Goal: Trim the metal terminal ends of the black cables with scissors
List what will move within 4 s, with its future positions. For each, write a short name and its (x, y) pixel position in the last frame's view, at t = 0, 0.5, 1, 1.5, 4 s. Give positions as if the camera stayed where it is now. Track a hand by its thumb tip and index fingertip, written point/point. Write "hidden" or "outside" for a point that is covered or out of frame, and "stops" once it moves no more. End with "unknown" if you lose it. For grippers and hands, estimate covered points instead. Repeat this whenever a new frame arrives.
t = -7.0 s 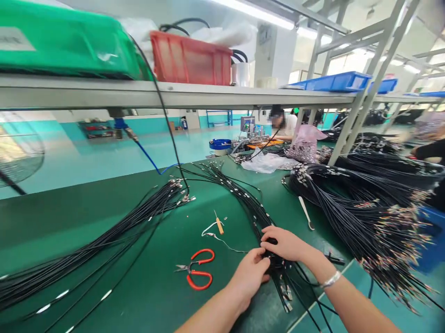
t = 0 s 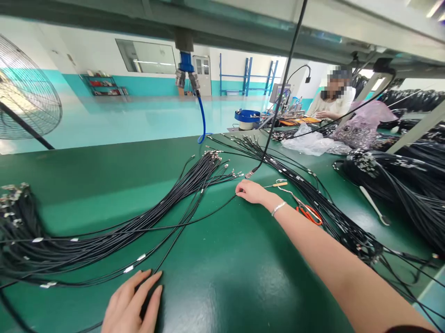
single black cable with metal terminal: (143, 229) (125, 305) outside outside hidden
left hand: (160, 291)/(160, 276) (193, 321)/(201, 297) outside outside (178, 232)/(176, 222)
right hand: (236, 191)/(236, 191) (272, 278)/(261, 258) outside outside (310, 231)/(304, 228)

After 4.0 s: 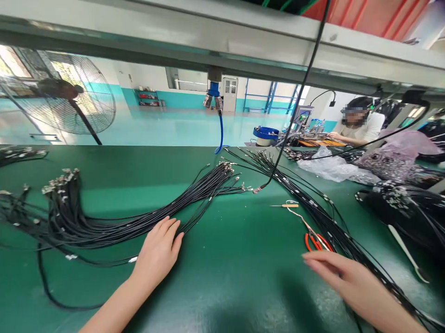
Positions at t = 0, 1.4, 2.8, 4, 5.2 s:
thick bundle of long black cables: (132, 227) (132, 227) (132, 227) (167, 210) outside
thin bunch of black cables with terminals: (139, 256) (182, 226) (199, 212) (189, 215) outside
left hand: (182, 233)/(182, 223) (184, 228)/(190, 219) (220, 197)/(222, 201) (213, 190)/(209, 178) outside/(167, 303)
right hand: (316, 264)/(309, 258) (246, 184)/(246, 187) (246, 198)/(244, 196) (243, 189)/(240, 190) (263, 316)/(259, 314)

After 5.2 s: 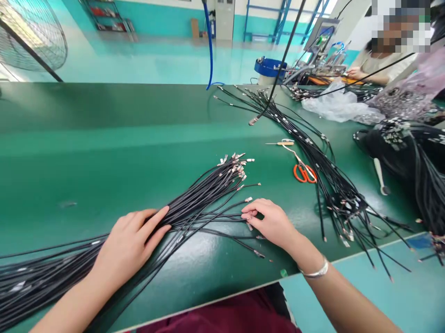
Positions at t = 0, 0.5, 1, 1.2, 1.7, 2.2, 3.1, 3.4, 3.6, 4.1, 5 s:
thick bundle of long black cables: (118, 245) (120, 219) stops
thin bunch of black cables with terminals: (153, 266) (147, 298) (153, 277) (157, 265) (153, 261) (146, 272) (133, 279) (129, 283) (127, 286) (130, 285) (138, 270)
left hand: (165, 231)/(168, 211) (237, 232)/(242, 225) (238, 222)/(242, 219) (236, 220)/(240, 217) (232, 220)/(234, 217) (236, 230)/(236, 225) (237, 266)/(247, 261) (236, 256)/(245, 259) (235, 258)/(238, 267) (225, 246)/(232, 243) (229, 246)/(236, 246)
right hand: (246, 215)/(243, 215) (255, 222)/(252, 215) (272, 226)/(267, 220) (265, 259)/(257, 244) (259, 241)/(257, 246) (262, 236)/(258, 239) (250, 273)/(244, 269) (250, 264)/(246, 259) (246, 253)/(249, 257) (267, 233)/(264, 228) (245, 245)/(248, 234)

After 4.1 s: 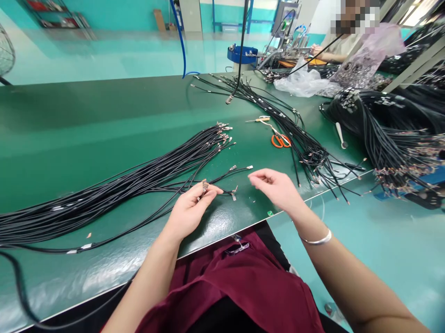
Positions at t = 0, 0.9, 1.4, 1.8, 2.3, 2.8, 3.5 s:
thin bunch of black cables with terminals: (139, 225) (143, 219) (139, 220) (138, 221) (148, 215) (155, 208) (142, 216)
left hand: (215, 192)/(221, 193) (218, 194)/(224, 194) (223, 199)/(229, 191) (220, 198)/(227, 197) (221, 201)/(226, 204) (219, 197)/(229, 183) (229, 208)/(235, 206)
right hand: (248, 181)/(247, 181) (234, 198)/(235, 190) (233, 196)/(232, 192) (230, 187)/(233, 196) (257, 175)/(253, 176) (255, 170)/(251, 170) (241, 174)/(239, 169)

